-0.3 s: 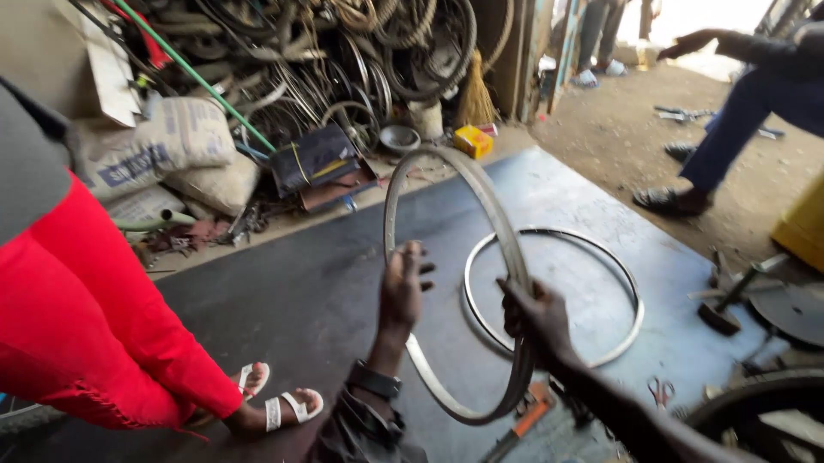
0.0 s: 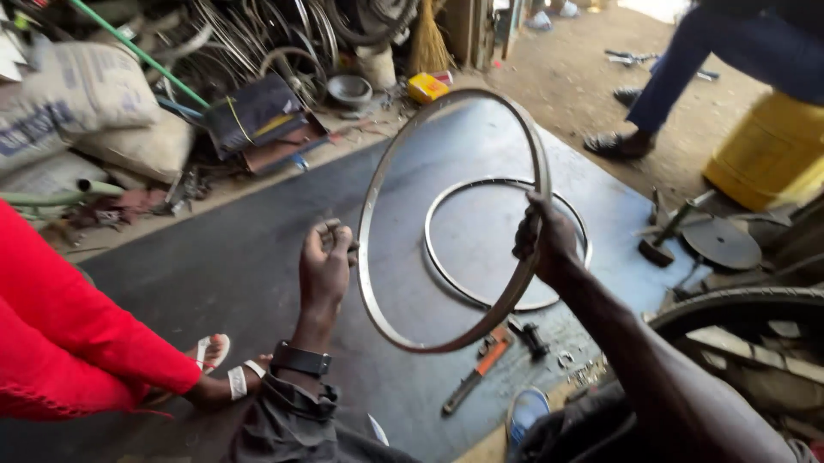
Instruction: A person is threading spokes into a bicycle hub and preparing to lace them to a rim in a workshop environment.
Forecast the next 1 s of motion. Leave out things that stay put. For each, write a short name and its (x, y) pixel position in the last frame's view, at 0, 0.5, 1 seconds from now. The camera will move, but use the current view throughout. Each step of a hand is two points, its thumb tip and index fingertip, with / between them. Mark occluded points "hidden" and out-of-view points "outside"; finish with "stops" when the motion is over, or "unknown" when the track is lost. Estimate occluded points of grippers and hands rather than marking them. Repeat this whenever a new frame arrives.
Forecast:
silver bicycle rim: (453, 221) (503, 290) (462, 331)
left hand: (351, 228)/(345, 226) (436, 239)/(423, 220) (470, 260)/(461, 236)
right hand: (527, 195)/(531, 221) (592, 276)/(590, 295) (532, 383)/(542, 395)

